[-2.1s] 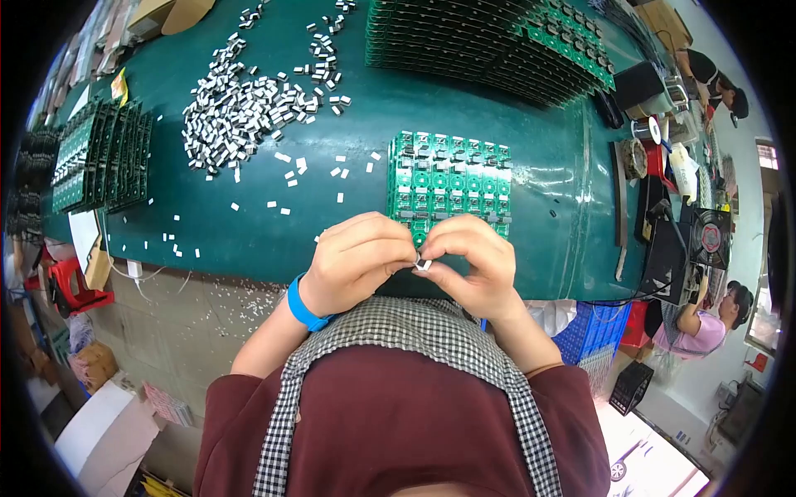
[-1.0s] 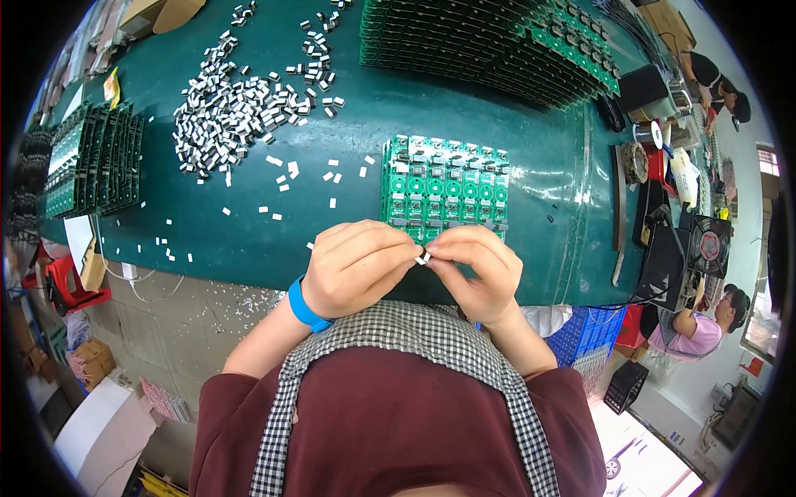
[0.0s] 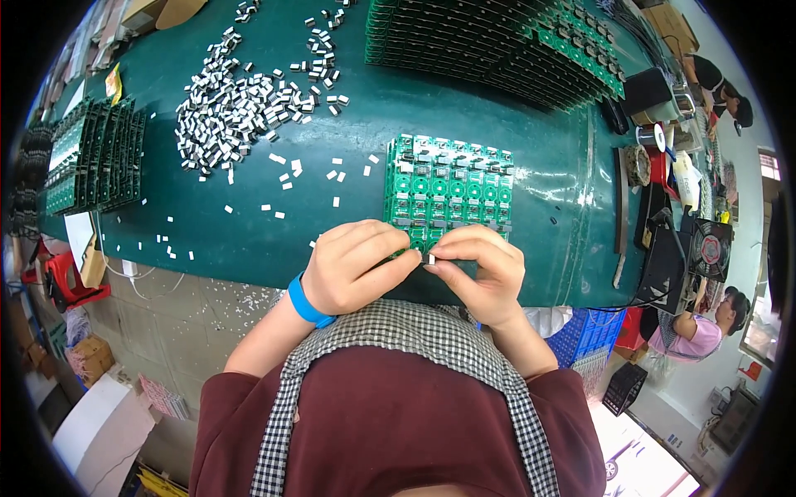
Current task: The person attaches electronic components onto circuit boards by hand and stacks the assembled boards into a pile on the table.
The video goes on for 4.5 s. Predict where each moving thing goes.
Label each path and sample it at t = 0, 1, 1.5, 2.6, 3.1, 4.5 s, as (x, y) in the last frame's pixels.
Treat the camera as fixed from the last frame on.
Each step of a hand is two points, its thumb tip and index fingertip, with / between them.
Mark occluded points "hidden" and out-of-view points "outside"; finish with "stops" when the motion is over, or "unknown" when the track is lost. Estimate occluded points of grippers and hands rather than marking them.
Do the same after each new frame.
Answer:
small black and white component: (430, 260) (479, 173) (476, 172) hidden hidden hidden
small black and white component: hidden (271, 132) (298, 147) (433, 250) (433, 267) (495, 175)
left hand: (402, 267)/(409, 253) (269, 135)/(267, 129) (293, 156)/(293, 141) (419, 255)/(424, 245) (423, 264)/(419, 255) (259, 143)/(256, 133)
right hand: (428, 266)/(435, 250) (487, 184)/(486, 174) (487, 183)/(483, 174) (440, 257)/(434, 240) (425, 272)/(435, 256) (504, 186)/(503, 178)

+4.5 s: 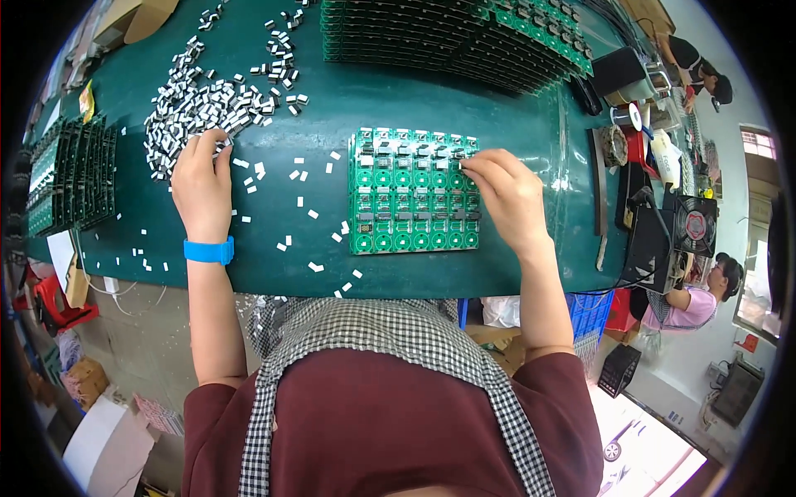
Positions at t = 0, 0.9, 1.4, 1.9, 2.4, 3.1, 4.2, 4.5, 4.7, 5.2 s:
small black and white component: (225, 142) (381, 225) (392, 247) (397, 259) (401, 277) (434, 222) (474, 165) hidden hidden hidden
small black and white component: hidden hidden hidden hidden hidden hidden (233, 154) (276, 171) (341, 213) (357, 222)
left hand: (224, 149)/(221, 139) (366, 231)/(374, 212) (381, 250)/(376, 236) (391, 257)/(379, 247) (391, 275)/(386, 265) (381, 250)/(381, 244) (229, 159)/(228, 148) (270, 183)/(272, 163) (332, 222)/(332, 184) (334, 233)/(342, 205)
right hand: (472, 173)/(470, 165) (391, 240)/(382, 205) (391, 256)/(396, 238) (390, 265)/(399, 246) (391, 279)/(396, 263) (432, 225)/(438, 213) (482, 175)/(479, 164) (474, 182)/(474, 167) (370, 232)/(366, 198) (363, 227)/(360, 206)

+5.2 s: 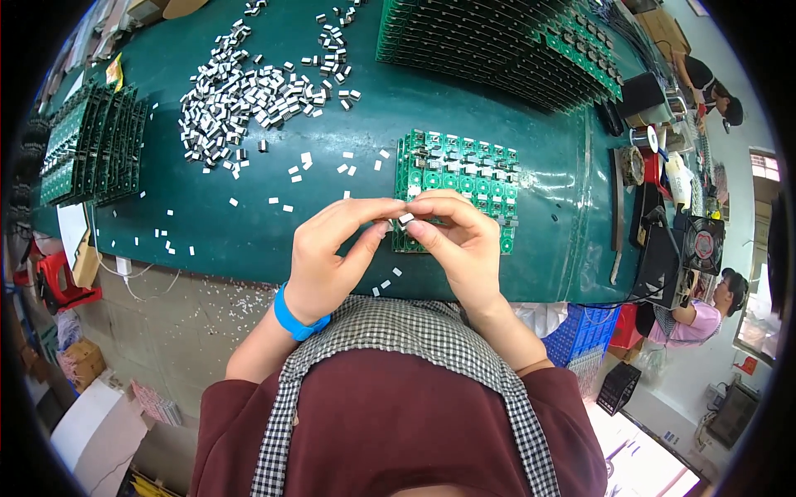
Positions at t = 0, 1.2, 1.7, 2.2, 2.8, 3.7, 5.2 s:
small black and white component: (407, 219) (411, 240) (416, 247) (420, 266) (423, 275) (422, 261) (402, 270)
left hand: (382, 227)/(395, 200) (399, 249)/(403, 235) (405, 254)/(403, 236) (409, 265)/(406, 256) (412, 274)/(410, 265) (408, 261)/(410, 249) (388, 275)/(388, 262)
right hand: (412, 224)/(411, 203) (414, 253)/(416, 221) (418, 254)/(423, 239) (408, 275)/(419, 253) (414, 279)/(426, 259) (424, 265)/(433, 257) (408, 279)/(408, 249)

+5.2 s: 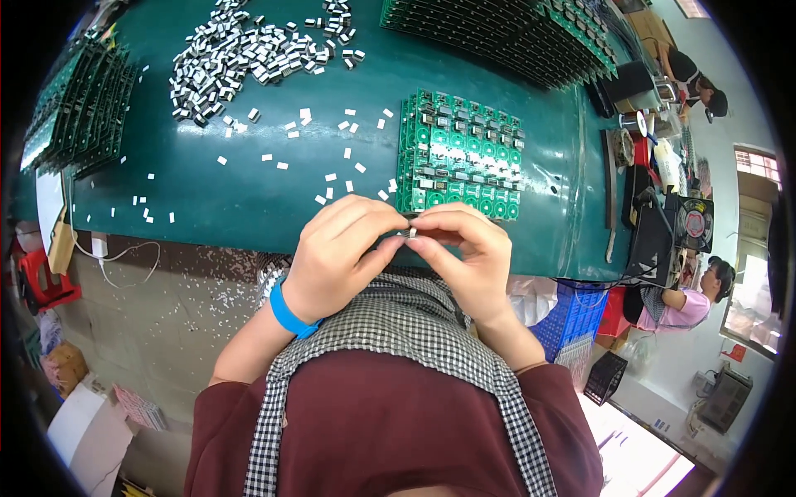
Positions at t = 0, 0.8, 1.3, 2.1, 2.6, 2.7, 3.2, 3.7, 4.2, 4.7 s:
small black and white component: (410, 231) (427, 269) (428, 251) (459, 187) stops
small black and white component: (254, 114) (254, 114) (254, 114) (267, 124) (391, 217) (406, 229) (412, 225) (408, 218) (407, 223) (416, 244)
left hand: (394, 239)/(395, 221) (405, 269)/(413, 257) (411, 253)/(414, 241) (266, 129)/(267, 118) (383, 219)/(386, 205) (397, 230)/(403, 216) (406, 227)/(411, 217) (404, 221)/(409, 212) (403, 225)/(408, 212) (407, 238)/(406, 229)
right hand: (416, 243)/(417, 208) (420, 273)/(427, 259) (430, 254)/(439, 245) (468, 199)/(466, 187) (468, 199)/(464, 186) unknown

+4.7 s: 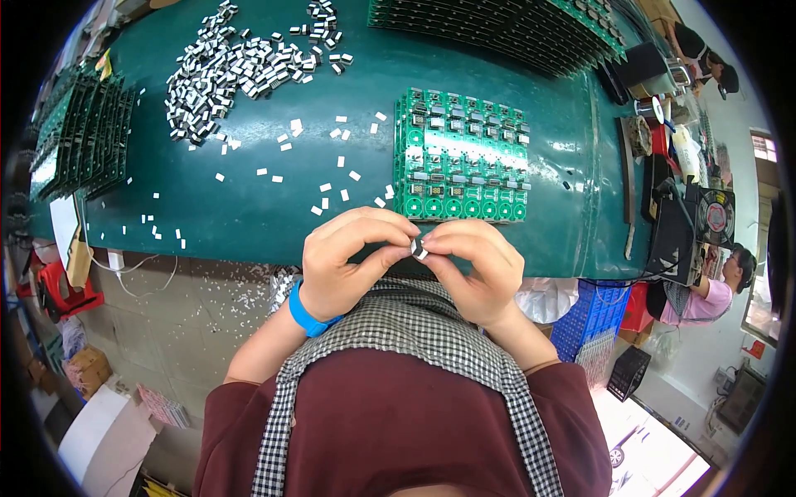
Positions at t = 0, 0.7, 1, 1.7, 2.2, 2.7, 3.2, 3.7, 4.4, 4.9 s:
small black and white component: (418, 248) (420, 246) (416, 248) (428, 243) (423, 259) (421, 270) (424, 276) (423, 260) (439, 253) (432, 257)
left hand: (403, 246)/(400, 238) (404, 256)/(405, 240) (403, 250)/(408, 238) (413, 253)/(409, 239) (413, 256)/(410, 247) (408, 268)/(409, 257) (412, 273)/(411, 263) (409, 258)/(414, 245) (407, 249)/(419, 235) (406, 260)/(411, 249)
right hand: (420, 252)/(429, 241) (425, 251)/(431, 241) (422, 248)/(428, 242) (429, 249)/(438, 235) (422, 258)/(431, 248) (417, 270)/(429, 255) (416, 275)/(424, 262) (421, 263)/(431, 253) (437, 261)/(448, 243) (430, 266)/(441, 248)

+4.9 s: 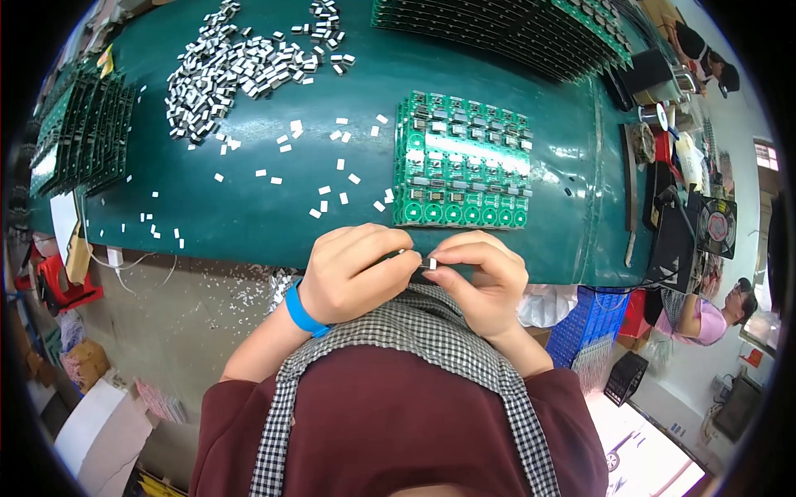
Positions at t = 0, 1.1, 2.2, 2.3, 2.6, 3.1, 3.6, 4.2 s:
small black and white component: (430, 263) (474, 195) hidden hidden hidden hidden hidden hidden
small black and white component: hidden (226, 135) (423, 243) (425, 250) (431, 250) (440, 257) (428, 268) (430, 282)
left hand: (404, 264)/(409, 255) (219, 147)/(225, 124) (413, 249)/(425, 210) (416, 256)/(427, 217) (412, 256)/(424, 245) (396, 260)/(391, 250) (415, 272)/(413, 259) (417, 280)/(418, 271)
right hand: (428, 271)/(439, 254) (484, 204)/(484, 194) (428, 260)/(436, 235) (428, 262)/(435, 243) (432, 266)/(433, 238) (439, 265)/(446, 246) (429, 269)/(437, 257) (425, 283)/(433, 270)

